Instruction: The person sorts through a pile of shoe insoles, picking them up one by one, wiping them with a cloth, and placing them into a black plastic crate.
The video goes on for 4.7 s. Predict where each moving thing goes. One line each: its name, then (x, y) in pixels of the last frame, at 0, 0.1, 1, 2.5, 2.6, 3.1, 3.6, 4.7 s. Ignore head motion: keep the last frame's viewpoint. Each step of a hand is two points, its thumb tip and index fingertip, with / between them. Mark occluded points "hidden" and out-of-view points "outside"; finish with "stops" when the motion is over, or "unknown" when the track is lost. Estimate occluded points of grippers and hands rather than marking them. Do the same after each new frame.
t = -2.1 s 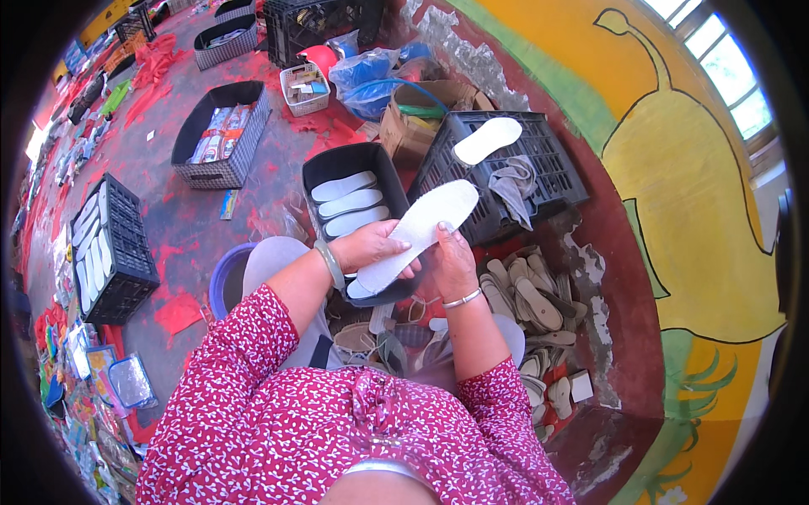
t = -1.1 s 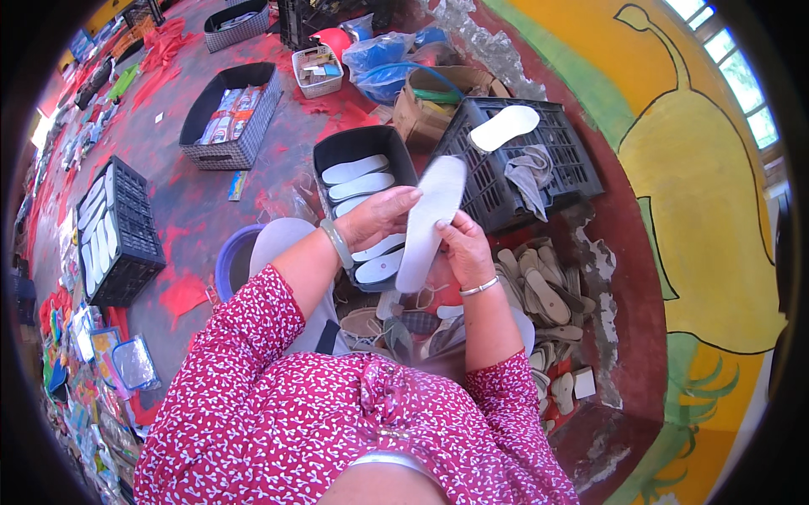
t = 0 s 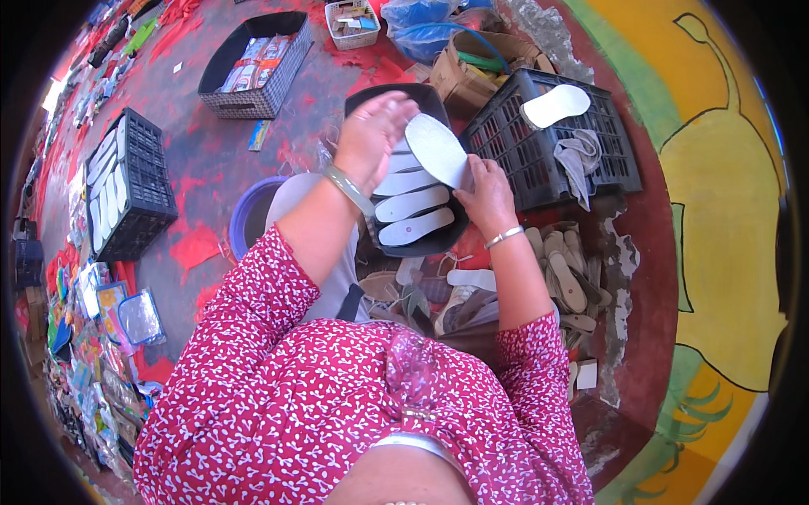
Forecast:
white insole: (440, 153) (433, 151) (405, 189) (411, 183) stops
stack of white insoles: (555, 106) (555, 106) (555, 106) (562, 104) (559, 103) (442, 155) (445, 159) (449, 179)
left hand: (393, 105)/(401, 97) (361, 96)/(370, 88) (356, 116)/(374, 110) (397, 129)/(410, 127) (401, 131)/(413, 129) (405, 99)/(460, 112) (446, 139)/(466, 132) (437, 120)/(448, 112)
right hand: (462, 191)/(471, 158) (462, 187)/(468, 160) (422, 190)/(418, 183) (519, 125)/(539, 100) (533, 124)/(547, 104) (452, 220)/(445, 196) (472, 199)/(467, 181) (473, 207)/(435, 201)

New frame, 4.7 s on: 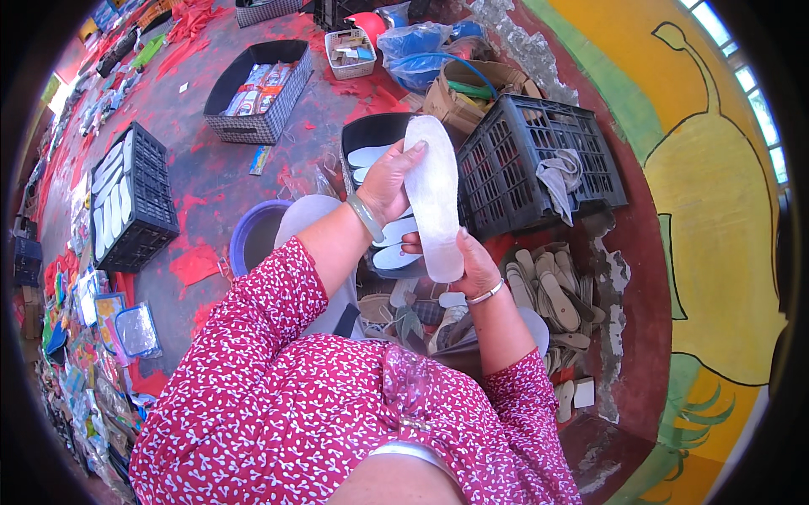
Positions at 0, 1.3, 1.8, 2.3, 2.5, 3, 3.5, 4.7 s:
stack of white insoles: (435, 198) (431, 158) (432, 180) (428, 181) (430, 181) (433, 175) (420, 165) (445, 185)
left hand: (424, 145)/(434, 138) (410, 141)/(418, 134) (375, 116)/(388, 125) (378, 122)/(393, 126) (385, 125)/(398, 130) (390, 127)/(404, 133) (397, 136)/(405, 127) (304, 114)/(322, 107)
right hand: (457, 224)/(424, 220) (473, 213)/(474, 183) (469, 210)/(470, 197) (507, 201)/(462, 198) (510, 202)/(465, 199) (474, 210)/(467, 197) (449, 225)/(456, 195) (452, 218)/(470, 185)

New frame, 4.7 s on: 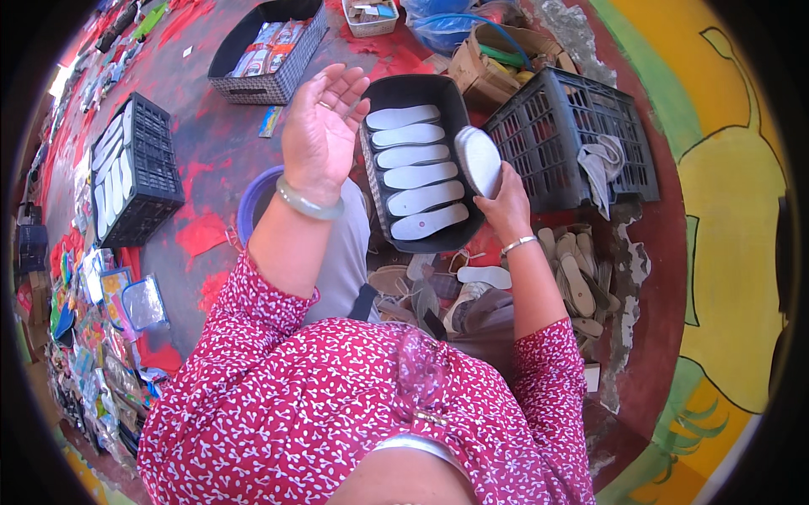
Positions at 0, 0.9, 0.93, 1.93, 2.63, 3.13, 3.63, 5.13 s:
stack of white insoles: (479, 162) (407, 157) stops
white insole with red sticker: (488, 285) (488, 285) (488, 285) (488, 285) (488, 285) (488, 285) (488, 285) (522, 243)
left hand: (321, 76)/(343, 68) (290, 84)/(341, 76) (289, 84)/(340, 76) (318, 85)/(357, 86) (315, 90)/(353, 93) (373, 94)/(409, 98) (412, 98)/(432, 103) (460, 127)/(466, 133)
right hand: (482, 195)/(503, 162) (410, 161)/(409, 153) (410, 160)/(409, 152) (430, 136)/(428, 124) (426, 145)/(418, 124) (430, 217)/(424, 214) (556, 320)/(554, 315) (515, 264)/(516, 259)

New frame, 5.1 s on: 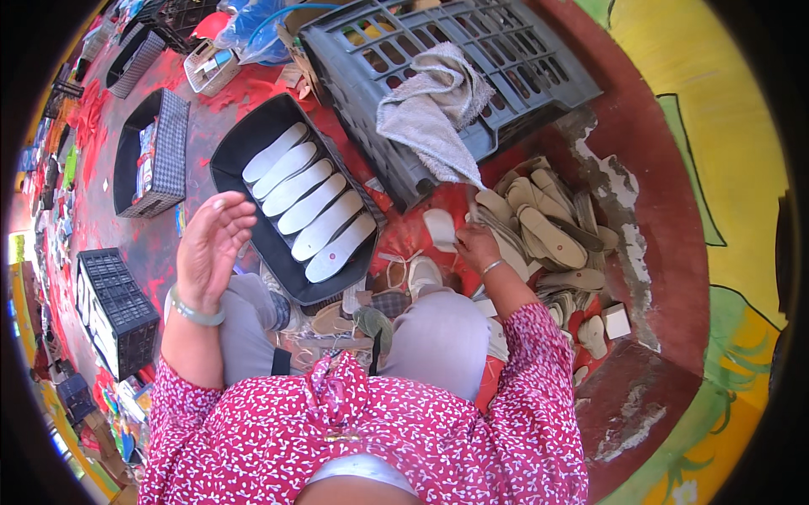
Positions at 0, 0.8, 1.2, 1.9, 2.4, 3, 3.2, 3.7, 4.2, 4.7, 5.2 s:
white insole with red sticker: (441, 230) (223, 321) (176, 274) (215, 274) (226, 254) (228, 276) (250, 293) (257, 291) (257, 269) (250, 255) hidden
green-backed insole: hidden hidden (299, 282) (271, 220) (283, 207) (223, 178) (257, 193) hidden hidden hidden (202, 256)
left hand: (217, 203)/(236, 196) (256, 275)/(273, 254) (194, 231)/(208, 214) (245, 234)/(250, 203) (252, 228)/(256, 199) (255, 246)/(270, 207) (287, 264)/(301, 224) (286, 266)/(302, 233) (280, 266)/(286, 232) (241, 242)/(246, 217) (209, 231)/(233, 213)
right hand: (459, 246)/(458, 239) (309, 308)/(308, 275) (311, 287)/(300, 271) (279, 231)/(268, 199) (295, 220)/(280, 189) (285, 187)/(275, 183) (281, 198)/(267, 186) (303, 190)/(298, 164) (350, 159)/(342, 131) (294, 220)/(283, 203) (231, 355)/(217, 346)

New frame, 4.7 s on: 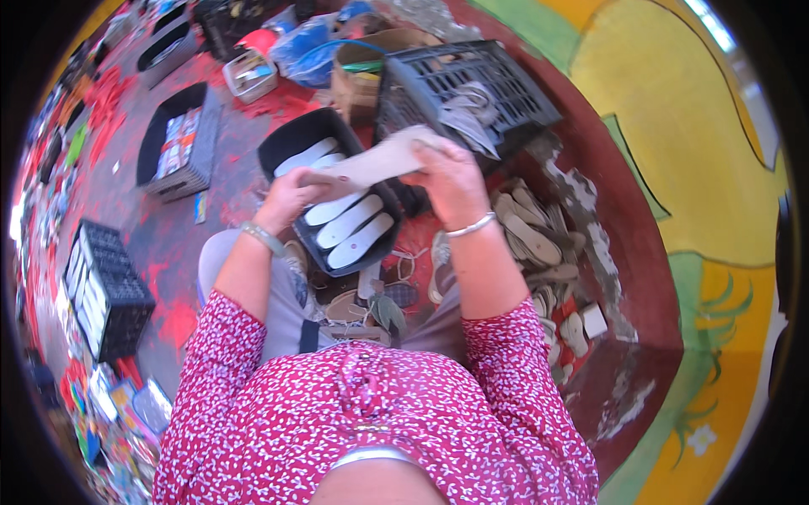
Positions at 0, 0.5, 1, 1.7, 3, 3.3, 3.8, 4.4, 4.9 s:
green-backed insole: hidden (308, 174) (307, 187) (334, 176) (328, 181) (333, 180) (336, 181) (353, 189) (336, 159)
bundle of white insoles: (531, 239) (531, 239) (531, 239) (531, 239) (531, 239) (515, 225) (522, 216) (498, 235) (318, 211)
left hand: (324, 186)/(326, 172) (310, 164)/(326, 161) (310, 170)/(324, 168) (342, 163)/(348, 166) (337, 170)/(339, 174) (341, 170)/(343, 175) (344, 169)/(348, 174) (364, 180)/(375, 181) (330, 167)/(380, 170)
right hand: (419, 144)/(407, 138) (312, 260)/(303, 248) (550, 241)/(544, 234) (532, 263)/(538, 254) (503, 272)/(511, 265) (512, 248)/(526, 245) (524, 249)/(525, 243) (534, 220)/(540, 213) (375, 149)/(356, 142)

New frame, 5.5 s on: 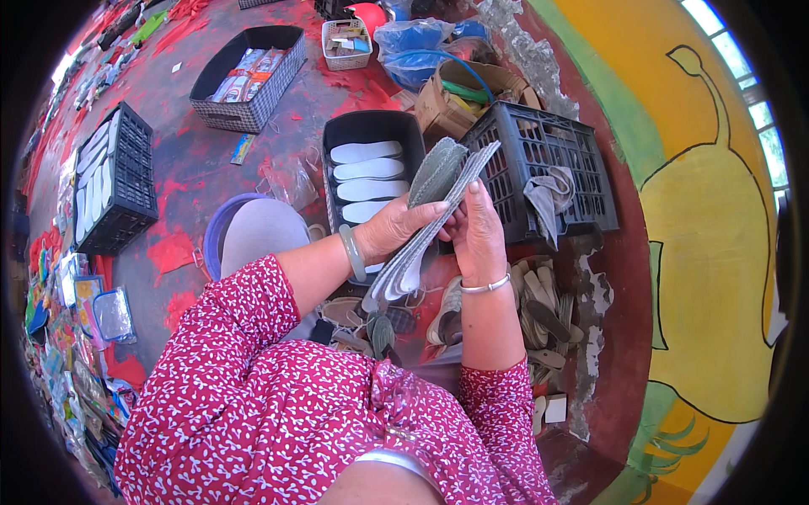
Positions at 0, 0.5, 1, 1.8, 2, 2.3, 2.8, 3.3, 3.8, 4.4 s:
green-backed insole: (431, 184) (422, 180) (411, 206) hidden hidden hidden hidden hidden hidden hidden
bundle of white insoles: (432, 227) (437, 220) (446, 218) (420, 274) (421, 274) (415, 293) (423, 241) (413, 223) (390, 186) (400, 191)
left hand: (444, 202)/(461, 205) (443, 206)/(445, 185) (426, 181)/(440, 187) (445, 248)/(458, 255) (443, 250)/(456, 250) (441, 286)/(454, 282) (436, 228)/(446, 222) (431, 207)/(435, 198) (393, 154)/(405, 155) (409, 162)/(423, 160)
right hand: (478, 184)/(460, 175) (452, 193)/(441, 185) (472, 195)/(466, 176) (475, 189)/(468, 178) (474, 195)/(465, 190) (465, 209)/(456, 223) (493, 202)/(480, 198) (448, 203)/(423, 204) (417, 222)/(414, 207) (422, 216)/(403, 211)

